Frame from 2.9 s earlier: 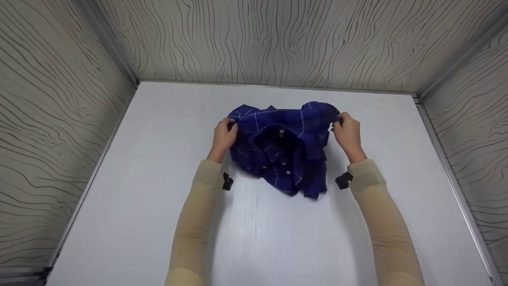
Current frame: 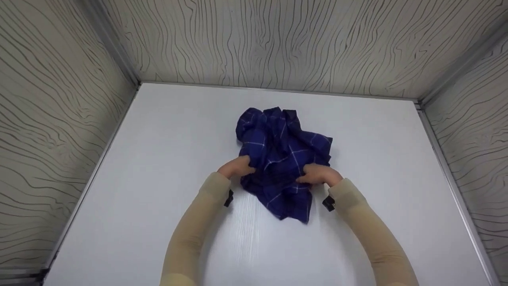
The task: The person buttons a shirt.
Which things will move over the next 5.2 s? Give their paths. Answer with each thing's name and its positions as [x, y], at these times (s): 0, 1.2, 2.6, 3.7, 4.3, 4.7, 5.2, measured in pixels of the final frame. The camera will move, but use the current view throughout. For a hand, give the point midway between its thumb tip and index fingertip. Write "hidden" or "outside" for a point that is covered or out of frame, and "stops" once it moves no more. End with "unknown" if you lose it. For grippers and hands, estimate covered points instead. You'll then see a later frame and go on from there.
left hand: [260, 175] [253, 143] [229, 129] [228, 140] [227, 120] [224, 138] [205, 144]
right hand: [308, 188] [283, 150] [306, 143] stops

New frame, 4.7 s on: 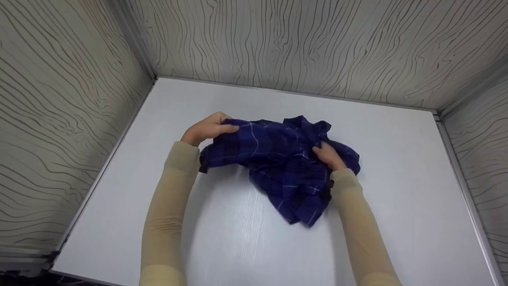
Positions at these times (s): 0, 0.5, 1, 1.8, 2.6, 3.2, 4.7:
left hand: [237, 137] [217, 142] [199, 144] [221, 131] [295, 177] [274, 163] [265, 166]
right hand: [320, 150] [320, 150] [319, 150] [318, 147] [347, 156] [374, 148] [410, 151]

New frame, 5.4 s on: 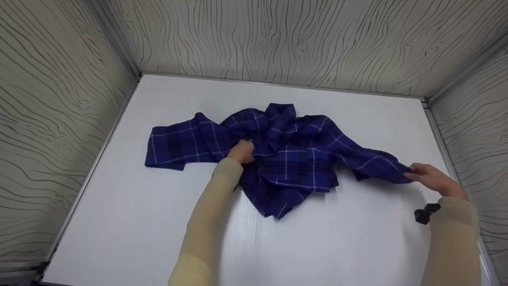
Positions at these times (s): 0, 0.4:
right hand: [413, 182] [425, 151]

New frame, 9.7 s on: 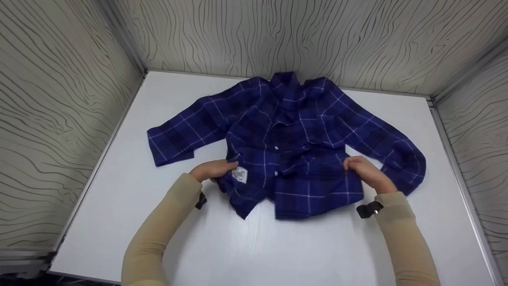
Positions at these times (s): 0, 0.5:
left hand: [243, 173] [226, 152]

